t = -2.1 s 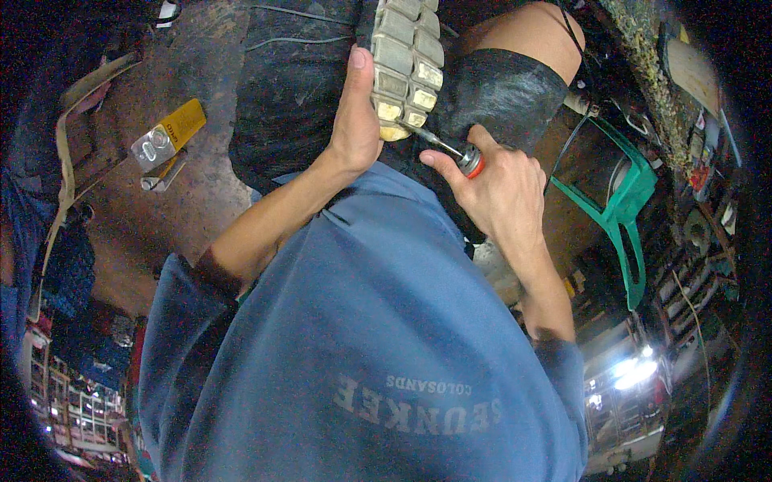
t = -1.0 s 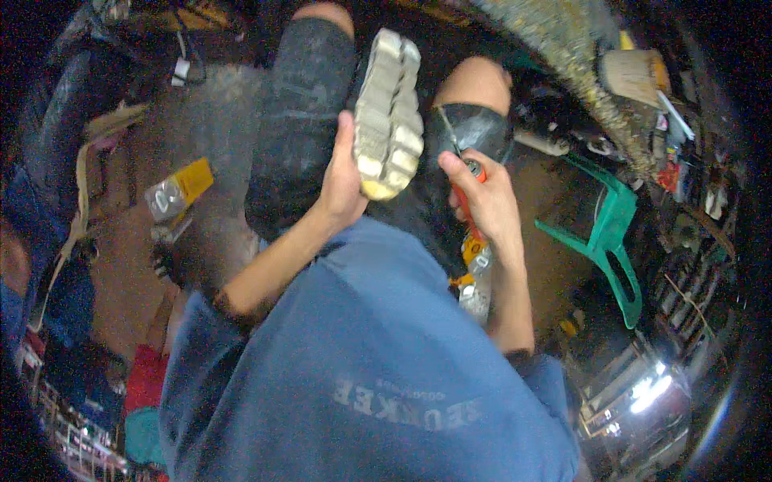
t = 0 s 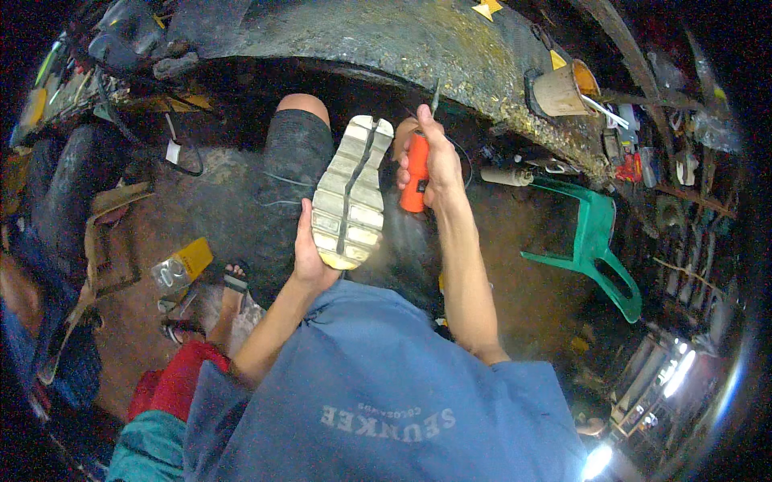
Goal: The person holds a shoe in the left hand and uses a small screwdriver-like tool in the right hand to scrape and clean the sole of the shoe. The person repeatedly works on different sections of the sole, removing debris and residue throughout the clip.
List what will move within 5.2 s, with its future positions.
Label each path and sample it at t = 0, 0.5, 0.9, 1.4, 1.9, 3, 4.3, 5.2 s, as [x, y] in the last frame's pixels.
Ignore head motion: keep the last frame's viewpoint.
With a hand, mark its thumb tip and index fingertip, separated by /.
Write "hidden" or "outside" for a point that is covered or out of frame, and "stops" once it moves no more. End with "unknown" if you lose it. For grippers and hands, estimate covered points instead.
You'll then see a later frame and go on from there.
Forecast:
orange handheld rotary tool: [417, 166] [421, 172] [424, 223] [409, 248] [405, 248] [399, 244] stops
right hand: [425, 106]/[410, 140] [427, 116]/[412, 148] [384, 228]/[395, 193] [377, 261]/[386, 209] [372, 257]/[384, 206] [365, 250]/[384, 203] stops

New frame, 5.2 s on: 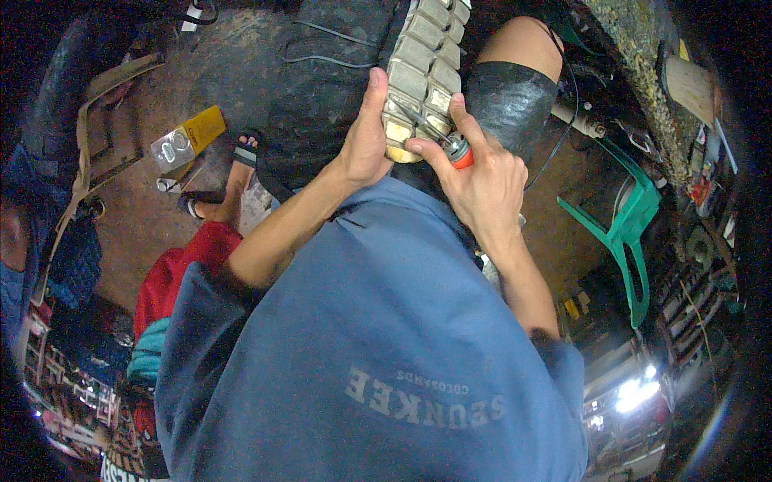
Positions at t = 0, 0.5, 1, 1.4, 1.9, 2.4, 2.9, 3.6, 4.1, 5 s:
dark sneaker with white treaded sole: [422, 75] [424, 75] [423, 75] [423, 75] [422, 73] [331, 93] outside [385, 90] [388, 91] [389, 95]
orange handheld rotary tool: [457, 151] [460, 155] [458, 155] [458, 149] [477, 153] [436, 73] [520, 61] [505, 131] stops
left hand: [367, 65]/[438, 75] [367, 64]/[438, 72] [366, 64]/[438, 74] [368, 67]/[437, 76] [364, 56]/[433, 65] outside/[349, 37] outside outside/[448, 26] outside/[447, 29] outside/[447, 23]
right hand: [410, 147]/[455, 103] [416, 155]/[457, 106] [413, 156]/[456, 108] [413, 147]/[456, 109] [434, 147]/[466, 109] [376, 118]/[400, 20] [464, 29]/outside [459, 118]/[505, 124] [460, 113]/[506, 126] [459, 114]/[504, 119]

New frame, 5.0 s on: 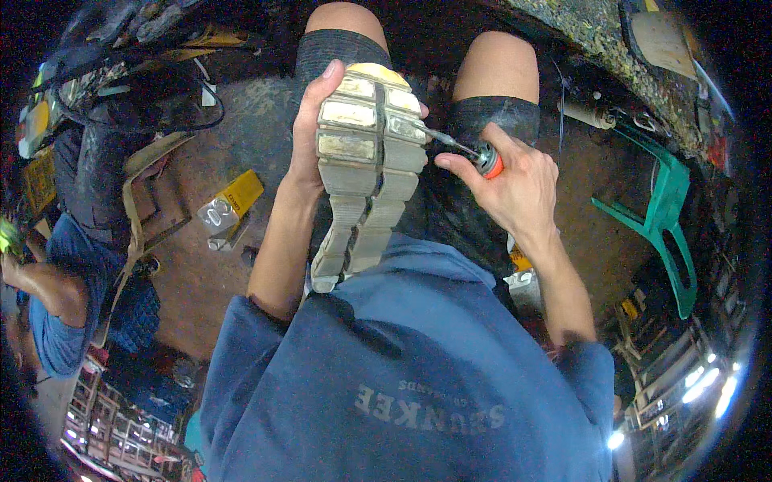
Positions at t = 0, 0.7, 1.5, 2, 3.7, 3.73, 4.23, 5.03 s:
dark sneaker with white treaded sole: [368, 166] [373, 167] [375, 169] [376, 170] [376, 170] [376, 170] [371, 167] [333, 174]
orange handheld rotary tool: [486, 160] [481, 163] [483, 158] [482, 158] [482, 162] [483, 162] [498, 145] [476, 211]
left hand: [319, 59]/[400, 84] [335, 59]/[413, 93] [338, 59]/[413, 94] [344, 61]/[414, 98] [340, 58]/[415, 93] [340, 58]/[415, 94] [311, 49]/[424, 73] [170, 179]/[339, 42]
right hand: [441, 161]/[489, 151] [436, 167]/[484, 154] [432, 167]/[478, 141] [433, 168]/[482, 144] [435, 174]/[484, 151] [434, 175]/[483, 151] [452, 150]/[490, 134] [394, 238]/[405, 130]

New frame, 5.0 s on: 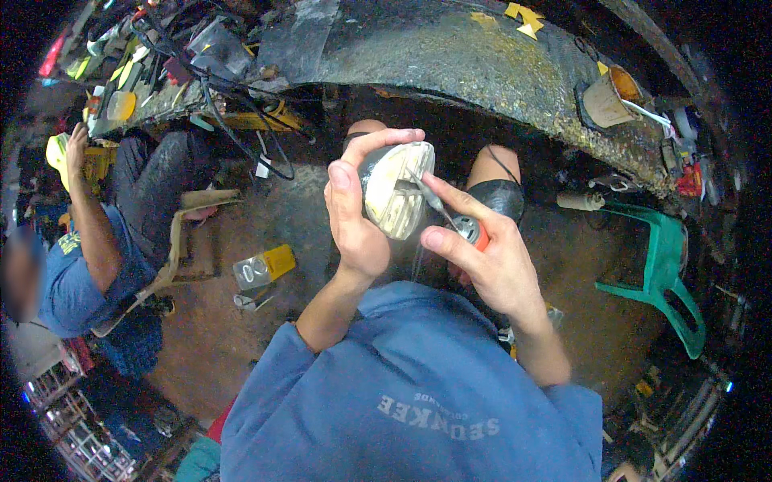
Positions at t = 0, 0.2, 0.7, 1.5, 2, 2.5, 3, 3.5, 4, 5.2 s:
dark sneaker with white treaded sole: [394, 189] [399, 194] [401, 194] [409, 200] [378, 183] [362, 224] [372, 219] [392, 204] [407, 179] [415, 189]
orange handheld rotary tool: [469, 233] [471, 233] [456, 241] [466, 250] [465, 244] [434, 259] [471, 218] [519, 248] [494, 260] [491, 258]
left hand: [319, 164]/[402, 131] [325, 165]/[411, 139] [331, 163]/[415, 146] [332, 165]/[430, 151] [275, 205]/[368, 144] [302, 204]/[364, 208] [325, 190]/[395, 206] [339, 205]/[416, 183] [354, 172]/[418, 152] [368, 175]/[433, 163]
right hand: [420, 239]/[428, 190] [416, 236]/[433, 184] [401, 251]/[432, 188] [415, 265]/[440, 199] [418, 256]/[428, 191] [399, 276]/[398, 217] [441, 235]/[439, 188] [483, 249]/[509, 246] [460, 257]/[490, 251] [457, 258]/[488, 250]

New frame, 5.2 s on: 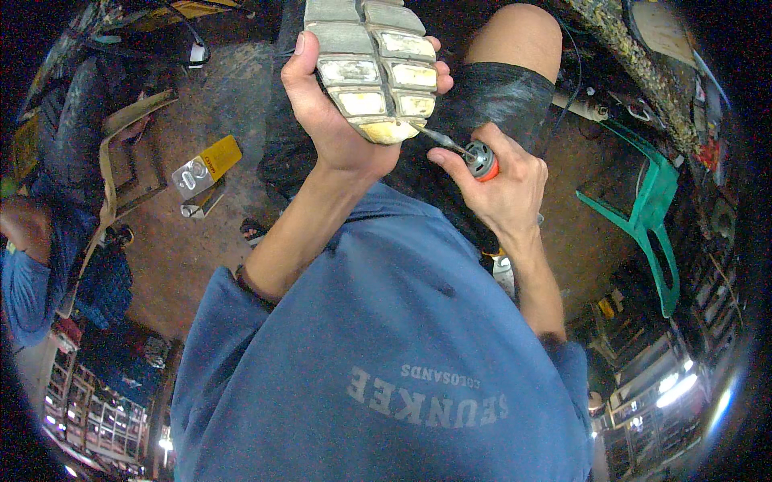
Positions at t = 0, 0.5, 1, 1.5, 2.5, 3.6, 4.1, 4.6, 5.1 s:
dark sneaker with white treaded sole: [370, 54] [378, 57] [382, 58] [387, 59] [400, 41] [392, 46] stops
left hand: [294, 39]/[403, 18] [299, 39]/[405, 18] [309, 39]/[410, 23] [319, 40]/[412, 28] [311, 39]/[412, 4] [294, 44]/outside [305, 46]/[411, 14] [313, 44]/[408, 4] [310, 44]/[408, 3]
right hand: [432, 154]/[476, 147] [422, 158]/[466, 147] [419, 159]/[465, 148] [416, 159]/[463, 149] [440, 148]/[480, 149] [437, 146]/[479, 148] [429, 147]/[473, 145] stops

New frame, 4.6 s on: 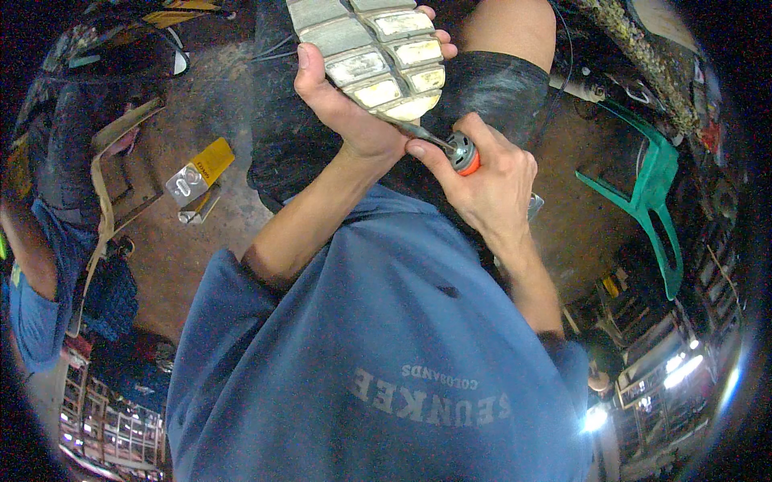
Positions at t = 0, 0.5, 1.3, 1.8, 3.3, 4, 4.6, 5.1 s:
dark sneaker with white treaded sole: [370, 46] [367, 43] [370, 14] [336, 59] [349, 70] stops
orange handheld rotary tool: [462, 153] [467, 153] [469, 116] [556, 104] [441, 153] [441, 147] [434, 147] [434, 148]
left hand: [282, 50]/outside [279, 50]/outside [322, 28]/[420, 17] [253, 83]/[378, 21] [271, 43]/[359, 18] stops
right hand: [412, 148]/[460, 139] [419, 149]/[465, 140] [403, 105]/[445, 85] [515, 89]/[535, 84] [386, 170]/[398, 78] [390, 158]/[397, 78] [378, 161]/[390, 75] [379, 160]/[389, 76]

